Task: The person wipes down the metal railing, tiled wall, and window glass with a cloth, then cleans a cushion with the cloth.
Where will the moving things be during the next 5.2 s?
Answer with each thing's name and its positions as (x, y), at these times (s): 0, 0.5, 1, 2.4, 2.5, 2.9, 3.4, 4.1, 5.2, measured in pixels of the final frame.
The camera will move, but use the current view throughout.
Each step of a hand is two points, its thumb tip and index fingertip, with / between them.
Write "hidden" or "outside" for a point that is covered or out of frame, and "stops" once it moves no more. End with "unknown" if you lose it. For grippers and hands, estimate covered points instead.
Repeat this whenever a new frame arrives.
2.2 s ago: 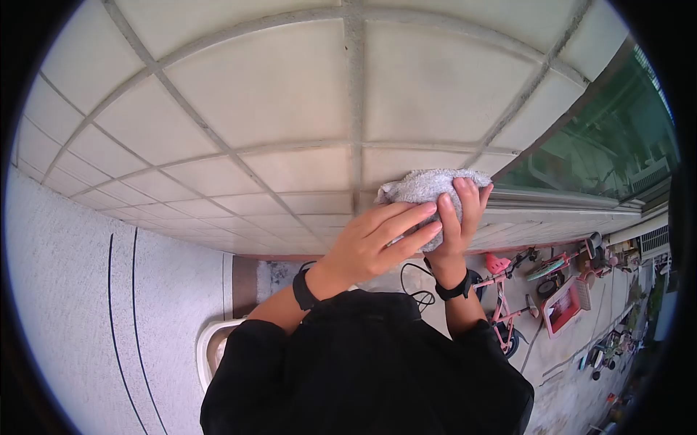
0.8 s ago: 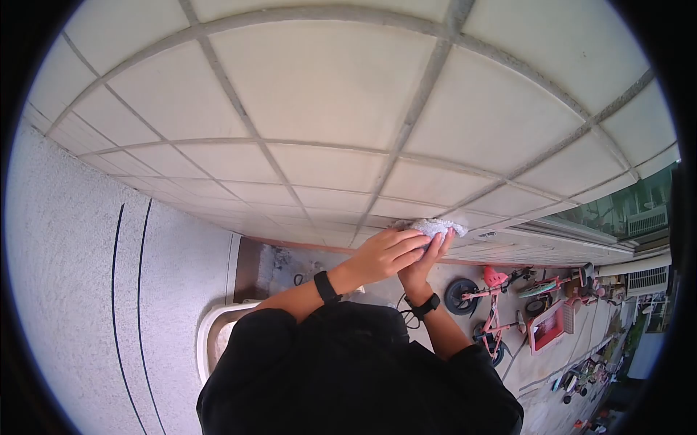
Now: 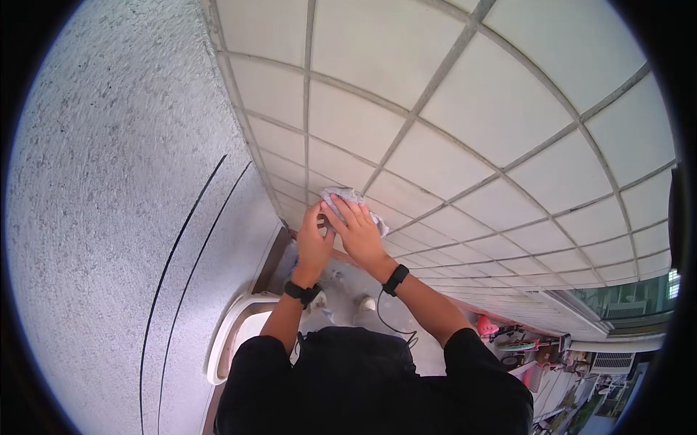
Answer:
light gray cloth: (351, 209) (445, 213) (432, 249) (548, 291) (548, 291) (540, 296) (599, 291) (597, 293) (613, 287)
left hand: (332, 224)/(325, 198) (419, 221)/(435, 196) (410, 257)/(427, 239) (578, 411)/(586, 412) (570, 413)/(579, 413) (524, 338)/(540, 317) (584, 325)/(602, 305) (584, 316)/(598, 298) (594, 323)/(611, 298)
right hand: (337, 232)/(328, 203) (425, 229)/(446, 213) (423, 264)/(436, 247) (541, 285)/(562, 290) (541, 286)/(562, 290) (534, 303)/(555, 295) (591, 294)/(606, 295) (587, 291)/(601, 290) (604, 289)/(618, 285)

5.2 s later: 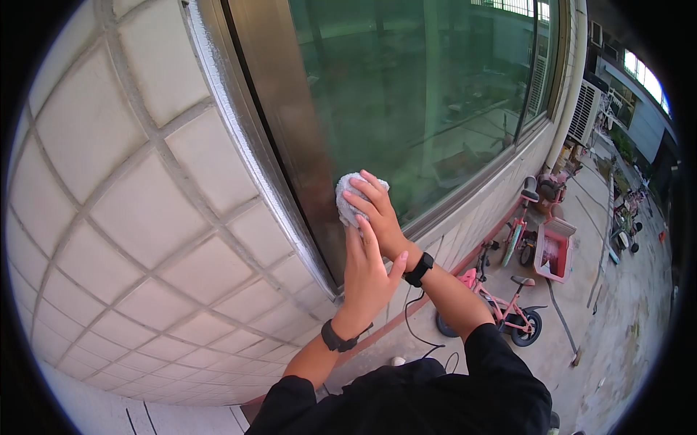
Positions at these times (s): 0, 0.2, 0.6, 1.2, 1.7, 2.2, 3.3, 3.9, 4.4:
light gray cloth: (354, 199) (399, 153) (404, 212) (389, 243) (414, 229) (367, 263) (369, 269) (378, 193) (374, 150)
left hand: (404, 253)/(363, 215) (433, 210)/(405, 170) (423, 252)/(404, 221) (412, 276)/(390, 250) (436, 252)/(415, 231) (388, 280)/(365, 261) (388, 290)/(369, 267) (402, 238)/(380, 207) (427, 204)/(384, 171)
right hand: (350, 219)/(346, 193) (395, 171)/(398, 144) (398, 226)/(407, 202) (392, 251)/(390, 235) (417, 234)/(415, 222) (370, 270)/(366, 257) (372, 276)/(364, 259) (366, 212)/(379, 191) (369, 175)/(370, 152)

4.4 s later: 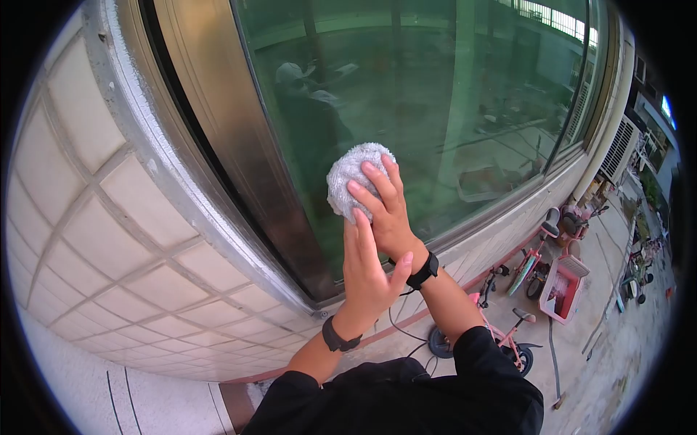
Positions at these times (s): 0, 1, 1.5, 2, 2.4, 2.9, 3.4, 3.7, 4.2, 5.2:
light gray cloth: (357, 182) (349, 93) (339, 224) (407, 112) (428, 183) (407, 200) (388, 230) (370, 248) (340, 240) (356, 308)
left hand: (410, 255)/(362, 211) (416, 204)/(352, 138) (375, 291)/(330, 253) (440, 204)/(405, 146) (429, 245)/(425, 203) (415, 247)/(401, 206) (387, 272)/(378, 238) (372, 285)/(360, 254) (363, 275)/(338, 240) (371, 335)/(358, 321)
right hand: (348, 209)/(348, 186) (341, 142)/(324, 89) (328, 256)/(313, 226) (391, 144)/(400, 98) (411, 196)/(437, 168) (390, 215)/(398, 194) (370, 244)/(379, 225) (356, 260)/(370, 238) (342, 248)/(334, 220) (363, 330)/(352, 312)

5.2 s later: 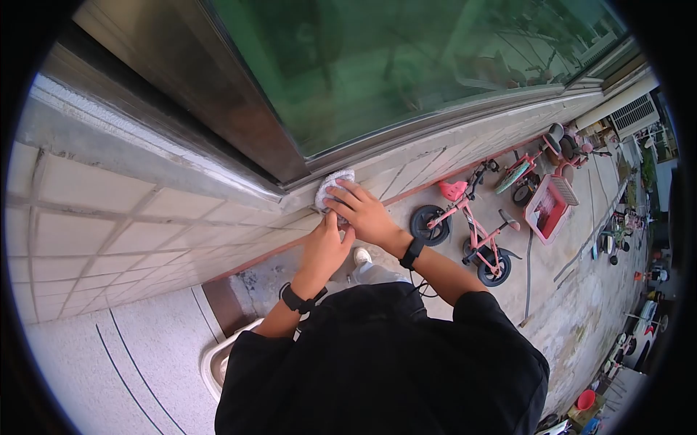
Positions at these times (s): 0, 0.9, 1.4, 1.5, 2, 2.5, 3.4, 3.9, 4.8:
light gray cloth: (334, 194) (289, 201) (190, 250) (191, 256) (208, 340) (253, 411) outside outside outside
left hand: (353, 229)/(336, 210) (316, 249)/(295, 222) (219, 283)/(191, 261) (214, 285)/(191, 264) (221, 344)/(210, 339) (266, 415)/(258, 413) outside outside outside
right hand: (342, 222)/(329, 200) (304, 231)/(284, 218) (193, 269)/(177, 248) (193, 269)/(177, 252) (217, 339)/(195, 336) (264, 405)/(241, 407) outside outside outside

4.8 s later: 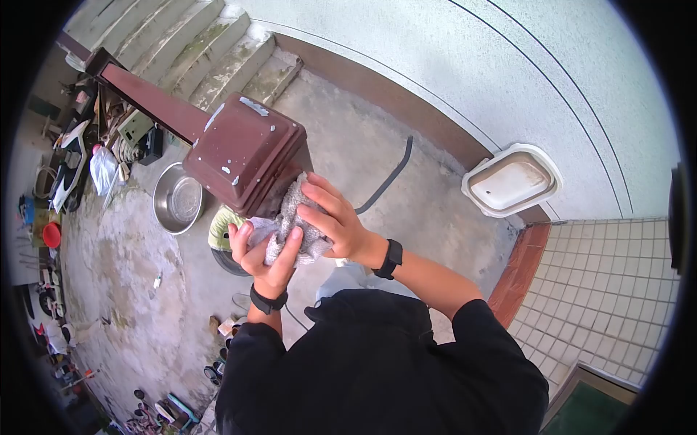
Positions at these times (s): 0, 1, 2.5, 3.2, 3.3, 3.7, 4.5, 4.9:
light gray cloth: (294, 221) (289, 228) (256, 301) (244, 268) (241, 267) (232, 275) (224, 287) (217, 276)
left hand: (291, 231)/(303, 233) (301, 227)/(319, 234) (252, 309)/(256, 295) (234, 271)/(236, 259) (229, 266)/(231, 256) (192, 269)/(193, 265) (217, 248)/(218, 246) (217, 246)/(217, 246)
right hand: (301, 234)/(296, 209) (305, 231)/(306, 204) (258, 304)/(258, 288) (249, 269)/(248, 258) (247, 268)/(248, 258) (234, 278)/(239, 271) (225, 289)/(230, 285) (220, 280)/(224, 275)

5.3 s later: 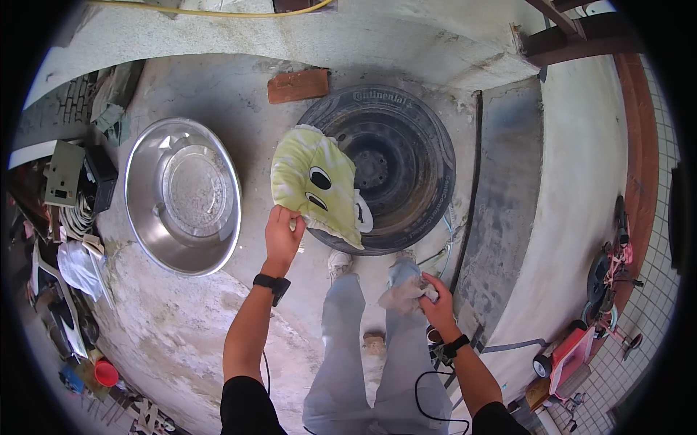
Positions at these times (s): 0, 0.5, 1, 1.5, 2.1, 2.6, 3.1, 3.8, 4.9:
light gray cloth: (408, 295) (477, 357) (619, 347) hidden hidden hidden hidden hidden hidden
yellow-green frilled cushion with cartoon face: (316, 185) (250, 188) hidden hidden hidden hidden outside (138, 26) (169, 3)
left hand: (299, 219)/(296, 216) (97, 236)/(78, 236) unknown
right hand: (423, 299)/(424, 276) (501, 352)/(513, 317) (623, 348)/(646, 299) unknown

